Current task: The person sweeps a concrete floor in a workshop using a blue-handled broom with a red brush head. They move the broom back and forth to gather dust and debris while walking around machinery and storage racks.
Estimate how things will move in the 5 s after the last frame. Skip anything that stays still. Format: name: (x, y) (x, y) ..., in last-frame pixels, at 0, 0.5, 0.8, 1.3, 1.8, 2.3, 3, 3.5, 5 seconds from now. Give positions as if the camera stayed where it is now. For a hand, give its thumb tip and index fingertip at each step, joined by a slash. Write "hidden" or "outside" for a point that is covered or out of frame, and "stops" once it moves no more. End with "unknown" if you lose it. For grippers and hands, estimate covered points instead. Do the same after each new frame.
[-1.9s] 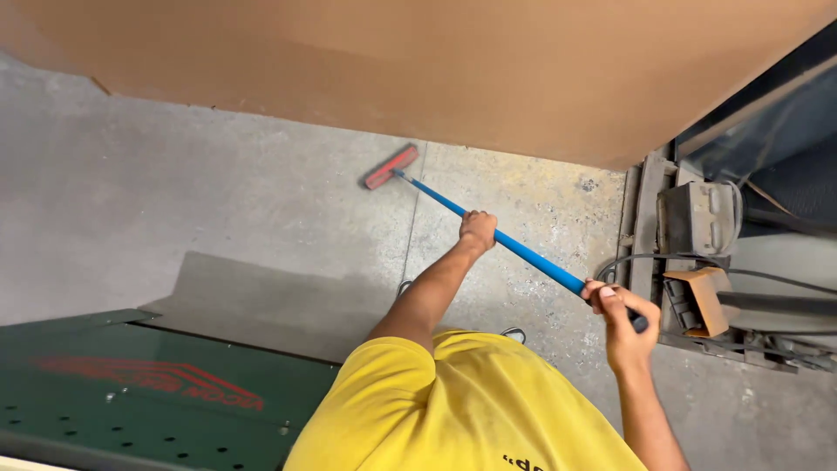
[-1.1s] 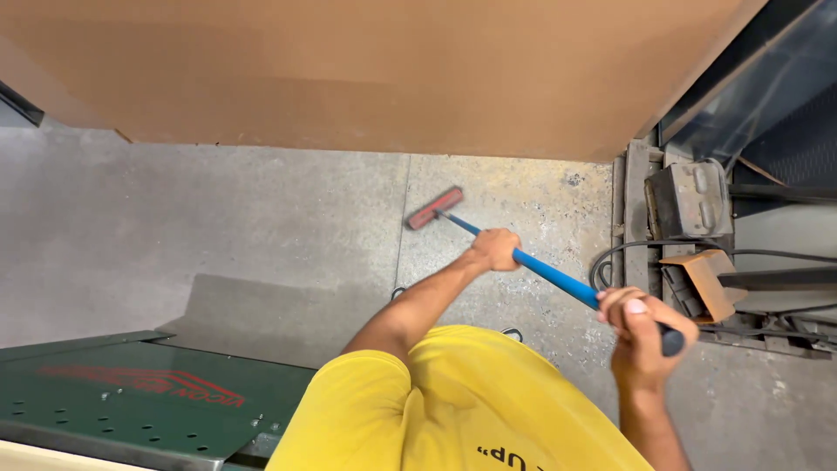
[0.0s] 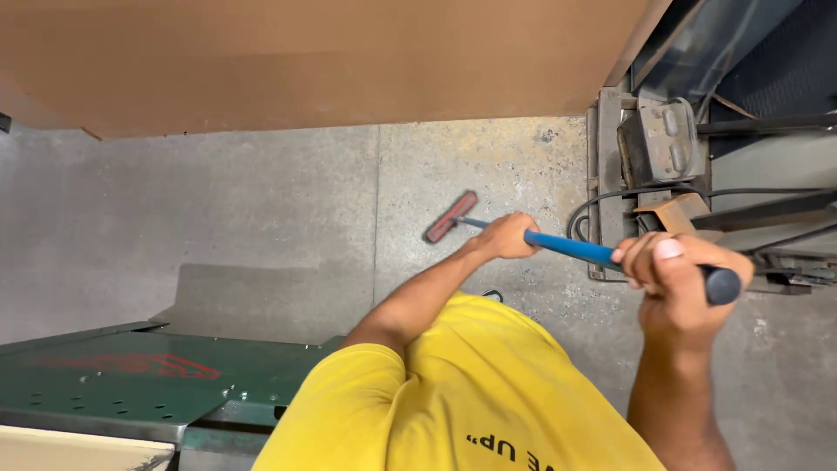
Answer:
blue-handled broom with red brush head: (549, 242) (472, 196) (485, 201) (584, 258) (567, 224) (673, 277) (644, 254) (726, 320) (639, 421)
left hand: (537, 243)/(525, 248) (469, 204)/(467, 203) (487, 209)/(481, 212) (577, 264)/(564, 267) (544, 221)/(544, 219) (627, 278)/(622, 280) (611, 252)/(608, 251) (666, 316)/(656, 312) (619, 403)/(616, 411)
right hand: (660, 241)/(654, 290) (564, 231)/(541, 258) (583, 221)/(558, 261) (743, 279)/(719, 308) (690, 286)/(666, 317) outside (755, 348)/(721, 365) outside outside

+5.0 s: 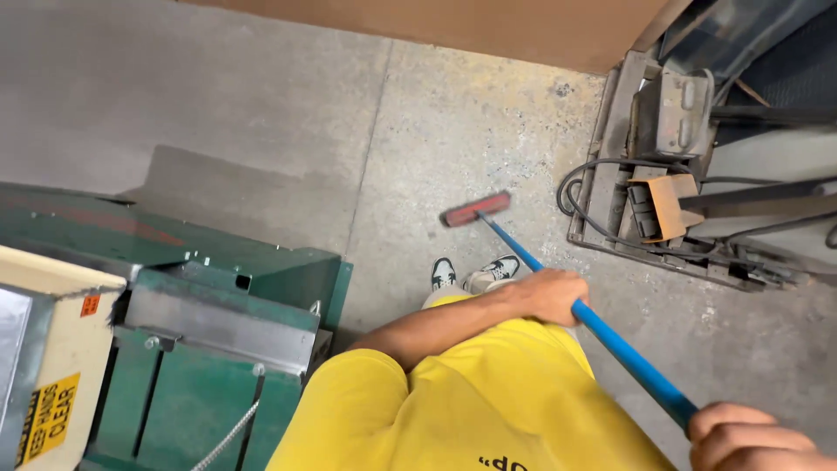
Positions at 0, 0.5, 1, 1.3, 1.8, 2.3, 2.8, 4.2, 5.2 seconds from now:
blue-handled broom with red brush head: (588, 318) (490, 245) (629, 314) (579, 319) (455, 268) (598, 292) (513, 287) (661, 413) (679, 459)
left hand: (571, 314)/(566, 320) (484, 242)/(484, 237) (615, 321)/(613, 325) (562, 310)/(567, 315) (452, 254)/(448, 262) (594, 281)/(579, 290) (507, 273)/(512, 280) (611, 368)/(613, 377) (632, 405)/(633, 412)
right hand: (709, 438)/outside (586, 309)/(591, 341) (787, 380)/(798, 410) (773, 459)/outside (544, 295)/(565, 334) (781, 375)/(775, 415) (704, 385)/(688, 408) outside outside

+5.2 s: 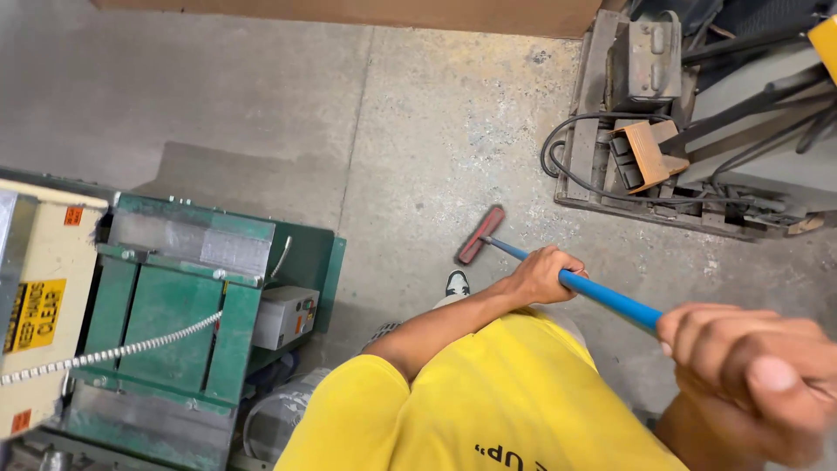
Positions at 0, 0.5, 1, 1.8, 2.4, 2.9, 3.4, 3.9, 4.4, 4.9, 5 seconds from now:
blue-handled broom with red brush head: (579, 284) (495, 197) (635, 217) (577, 239) (701, 290) (772, 300) (650, 281) (806, 348) (718, 318) (719, 319) (785, 344)
left hand: (569, 285)/(569, 289) (485, 200)/(488, 199) (609, 220)/(609, 220) (543, 233)/(543, 235) (659, 279)/(647, 284) (709, 283)/(694, 292) (594, 271)/(592, 269) (727, 322)/(730, 327) (658, 302)/(660, 299) (661, 294)/(660, 291) (719, 316)/(716, 312)
right hand: (760, 372)/(746, 400) (632, 195)/(607, 227) outside/(816, 226) (723, 245)/(713, 279) outside outside (763, 324)/(777, 343) outside outside outside outside

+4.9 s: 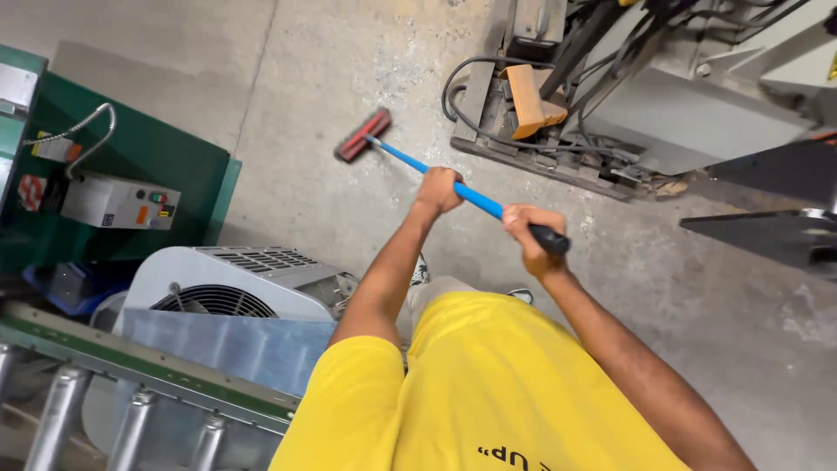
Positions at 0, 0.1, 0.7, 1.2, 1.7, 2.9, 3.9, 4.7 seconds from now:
blue-handled broom with red brush head: (468, 195) (500, 207) (584, 299) (486, 301) (577, 319) (768, 355) (689, 293) (646, 300)
left hand: (458, 192)/(460, 192) (489, 206)/(492, 205) (558, 278)/(551, 280) (481, 287)/(477, 289) (558, 308)/(550, 317) (698, 328)/(696, 331) (652, 284)/(644, 286) (610, 286)/(606, 292)
right hand: (503, 218)/(515, 242) (548, 227)/(565, 259) (692, 370)/(710, 402) (551, 345)/(567, 364) (677, 366)/(703, 407) outside outside (785, 375)/(779, 391)

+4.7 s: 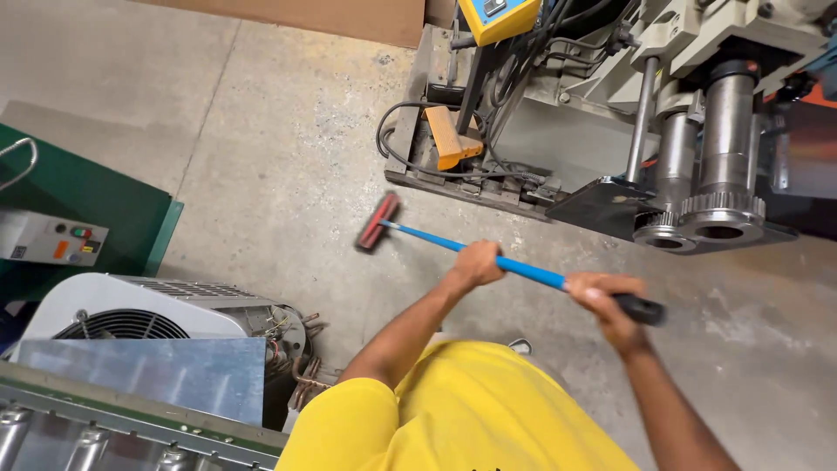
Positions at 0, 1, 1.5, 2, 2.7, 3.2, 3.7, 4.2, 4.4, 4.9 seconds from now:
blue-handled broom with red brush head: (511, 266) (685, 330) (538, 322) (636, 319) (560, 345) (698, 371) (701, 399) (575, 385) (616, 385) (770, 407)
left hand: (499, 267)/(498, 274) (633, 313)/(631, 316) (507, 305)/(504, 307) (604, 311)/(606, 317) (537, 329)/(532, 329) (641, 340)/(639, 342) (645, 360)/(637, 365) (542, 369)/(539, 367) (578, 361)/(573, 364) (695, 371)/(690, 379)
right hand: (589, 294)/(593, 312) (834, 362)/outside (618, 362)/(639, 378) (736, 335)/(753, 364) (660, 375)/(664, 385) outside outside (674, 420)/(699, 428) (733, 419)/(760, 433) outside

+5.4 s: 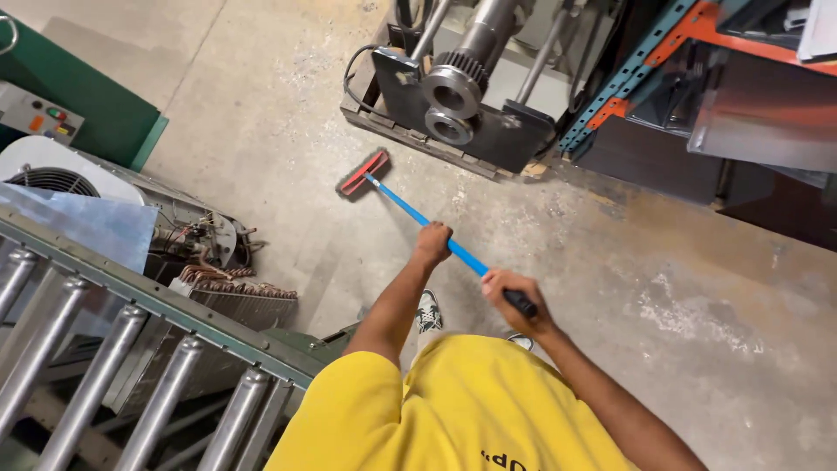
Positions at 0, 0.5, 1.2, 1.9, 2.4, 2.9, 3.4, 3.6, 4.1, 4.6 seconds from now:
blue-handled broom with red brush head: (458, 250) (595, 281) (589, 295) (643, 274) (642, 308) (591, 323) (766, 352) (802, 373) (627, 396) (607, 396)
left hand: (447, 246)/(449, 242) (578, 280)/(573, 286) (567, 289)/(560, 287) (620, 276)/(622, 283) (623, 310)/(617, 313) (565, 310)/(560, 319) (717, 338)/(722, 339) (739, 356)/(739, 356) (591, 367)/(585, 366) (586, 364)/(582, 367)
right hand: (489, 287)/(494, 300) (691, 292)/(696, 336) (698, 336)/(679, 358) (742, 295)/(740, 306) (792, 376)/(771, 384) (685, 373)/(694, 390) outside outside outside outside

